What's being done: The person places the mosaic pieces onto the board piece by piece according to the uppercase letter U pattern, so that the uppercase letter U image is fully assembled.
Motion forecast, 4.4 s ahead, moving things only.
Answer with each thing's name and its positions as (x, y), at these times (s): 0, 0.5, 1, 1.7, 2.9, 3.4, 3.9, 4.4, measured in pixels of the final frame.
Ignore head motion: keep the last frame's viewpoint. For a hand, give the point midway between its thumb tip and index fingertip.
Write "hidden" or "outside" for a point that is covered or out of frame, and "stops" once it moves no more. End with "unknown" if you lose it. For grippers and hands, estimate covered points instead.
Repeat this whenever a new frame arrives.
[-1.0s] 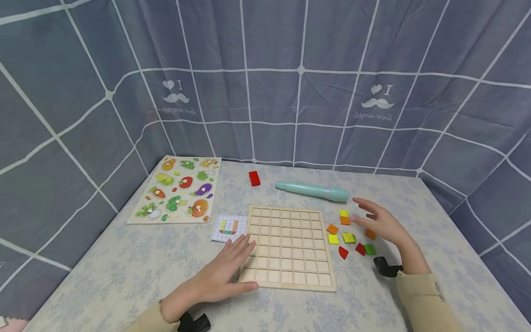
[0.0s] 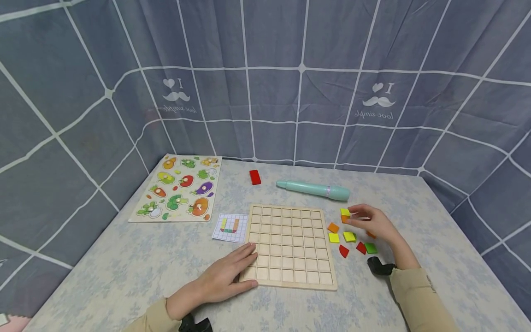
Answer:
right hand: (346, 215) (343, 226) (344, 236) (344, 237) (343, 236) (343, 234) (343, 232) (341, 229)

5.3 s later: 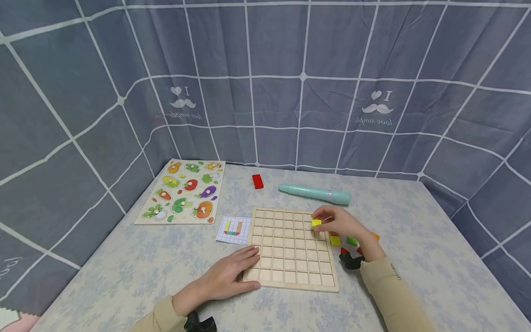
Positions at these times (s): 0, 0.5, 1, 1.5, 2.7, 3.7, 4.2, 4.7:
yellow square mosaic tile: (316, 222) (282, 214) (270, 217) (269, 218) stops
right hand: (311, 224) (276, 215) (264, 219) (263, 221) (263, 224) (303, 205) (324, 205) (338, 208)

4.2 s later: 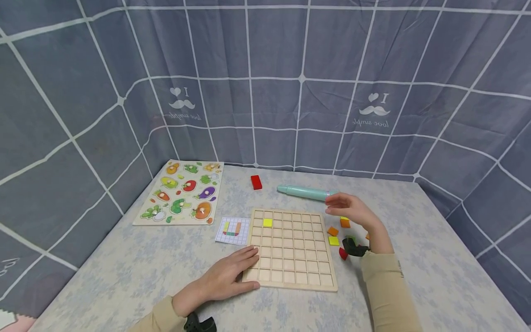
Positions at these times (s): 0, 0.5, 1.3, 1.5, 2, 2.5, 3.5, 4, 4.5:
yellow square mosaic tile: (344, 218) (344, 218) (343, 216) (343, 214) (343, 216) (343, 215) (345, 214) (343, 214) (336, 209)
right hand: (323, 206) (337, 208) (342, 215) (341, 215) (342, 215) (343, 216) (344, 216) (342, 214) (336, 210)

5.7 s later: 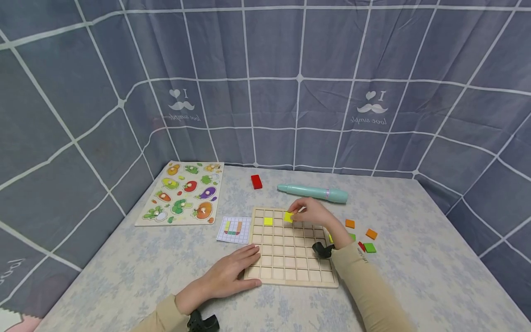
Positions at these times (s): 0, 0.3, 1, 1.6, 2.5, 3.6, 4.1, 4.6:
yellow square mosaic tile: (289, 217) (280, 219) (269, 228) stops
right hand: (287, 216) (278, 217) (268, 226) (266, 228) (282, 221) (325, 229) (328, 237) (331, 238)

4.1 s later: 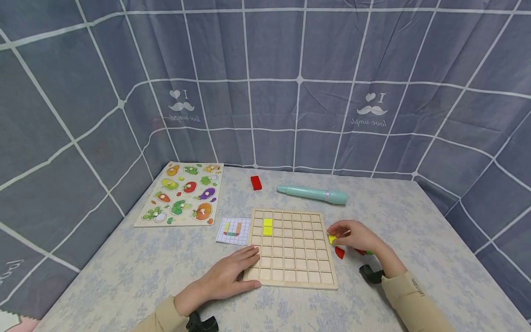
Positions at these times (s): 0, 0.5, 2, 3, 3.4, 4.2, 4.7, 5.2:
yellow square mosaic tile: (332, 239) (333, 239) (334, 239) (315, 225) (294, 223) (271, 236) (267, 239) (267, 239)
right hand: (328, 238) (330, 240) (333, 242) (312, 227) (291, 226) (268, 238) (265, 242) (263, 242)

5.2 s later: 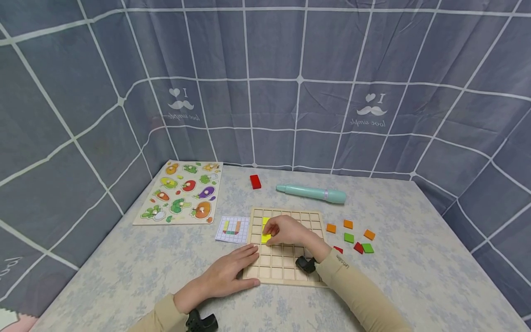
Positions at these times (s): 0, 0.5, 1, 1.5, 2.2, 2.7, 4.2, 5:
right hand: (262, 241) (267, 239) (289, 229) (315, 230) (332, 240) (335, 244) (335, 253) (335, 252)

